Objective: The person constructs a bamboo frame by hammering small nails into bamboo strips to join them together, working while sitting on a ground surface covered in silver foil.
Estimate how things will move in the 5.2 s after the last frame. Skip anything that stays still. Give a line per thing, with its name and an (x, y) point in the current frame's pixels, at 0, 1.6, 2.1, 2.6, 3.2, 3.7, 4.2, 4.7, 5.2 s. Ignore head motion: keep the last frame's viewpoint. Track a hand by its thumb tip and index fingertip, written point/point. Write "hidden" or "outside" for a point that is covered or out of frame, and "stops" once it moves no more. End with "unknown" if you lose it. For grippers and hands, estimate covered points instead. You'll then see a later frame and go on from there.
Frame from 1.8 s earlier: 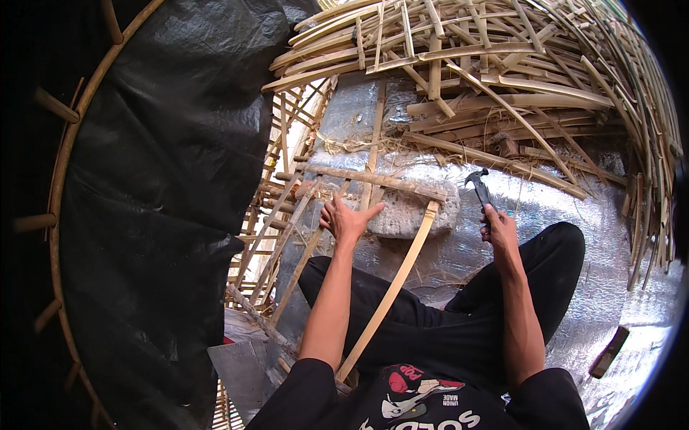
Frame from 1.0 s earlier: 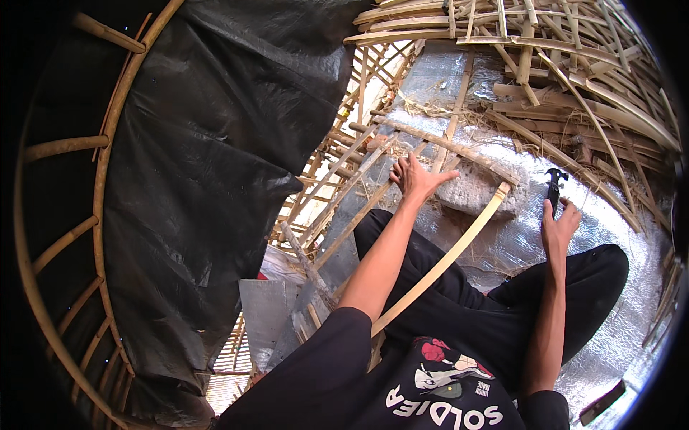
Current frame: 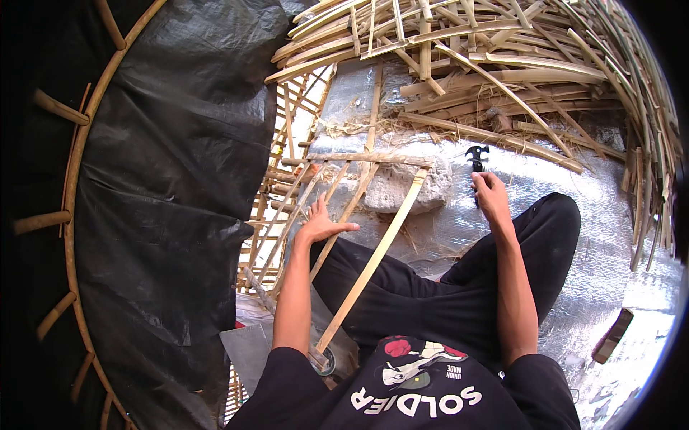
bamboo slat frame: (332, 239) (321, 254) (321, 254) (321, 254) (338, 243) (341, 238) stops

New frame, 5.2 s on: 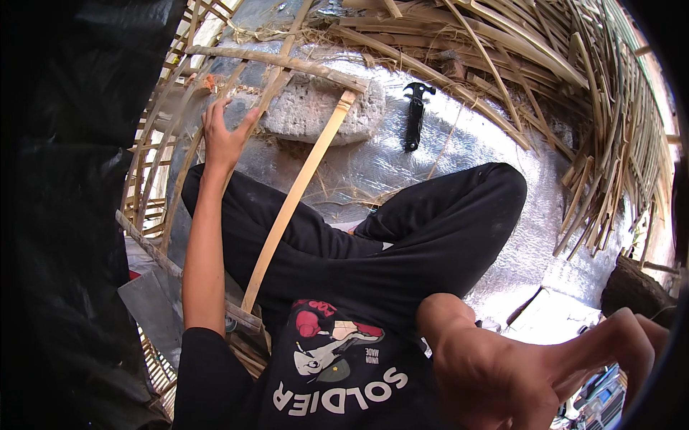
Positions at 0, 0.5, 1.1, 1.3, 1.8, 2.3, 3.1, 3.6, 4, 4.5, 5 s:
bamboo slat frame: (231, 167) (236, 170) (234, 169) (233, 166) (229, 164) (227, 171) (194, 188) (194, 188) (194, 188) (227, 172) (217, 175)
left hand: (255, 114)/(228, 100) (257, 110)/(231, 99) (257, 113)/(231, 101) (257, 110)/(233, 99) (257, 113)/(233, 102) (254, 107)/(242, 96) unknown

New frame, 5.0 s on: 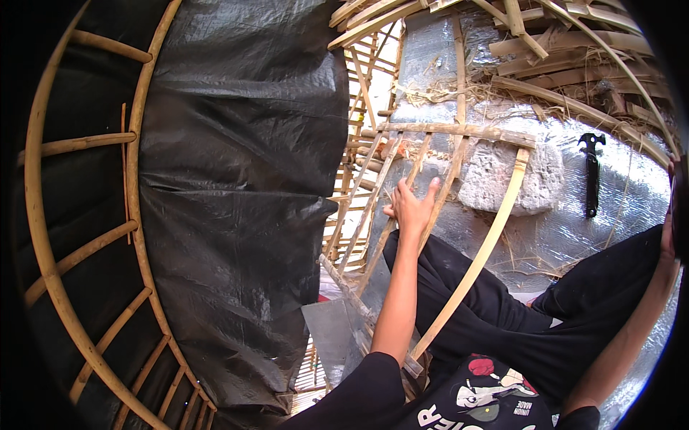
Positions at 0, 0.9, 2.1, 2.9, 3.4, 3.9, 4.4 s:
bamboo slat frame: (415, 236) (426, 231) (426, 231) (432, 223) (422, 235) stops
left hand: (438, 183)/(406, 181) (437, 182)/(407, 180) (440, 179)/(404, 175) (441, 172)/(407, 167) (438, 174)/(404, 170) stops

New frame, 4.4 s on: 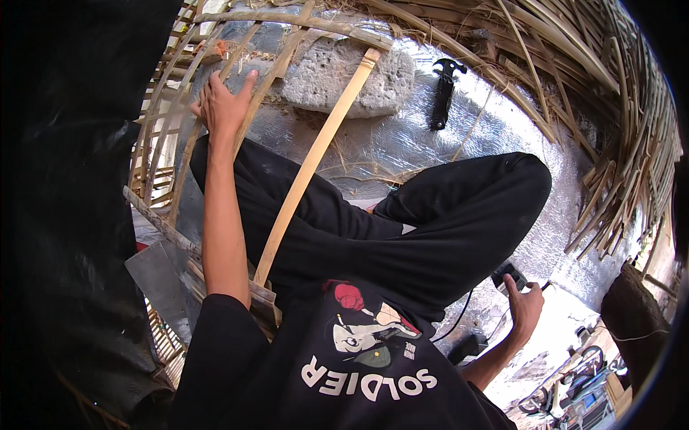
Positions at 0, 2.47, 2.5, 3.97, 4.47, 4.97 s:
bamboo slat frame: (231, 147) hidden hidden (260, 137) (260, 139) (255, 141)

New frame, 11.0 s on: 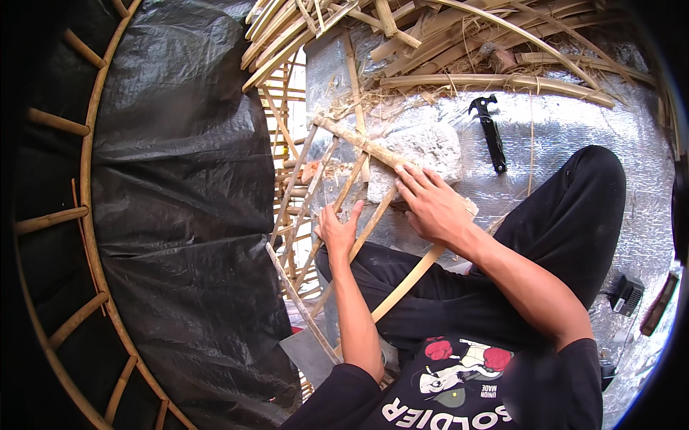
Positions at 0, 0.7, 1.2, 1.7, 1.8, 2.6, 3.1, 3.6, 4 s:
bamboo slat frame: (351, 247) (350, 248) (349, 251) (347, 255) (343, 253) (354, 235) stops

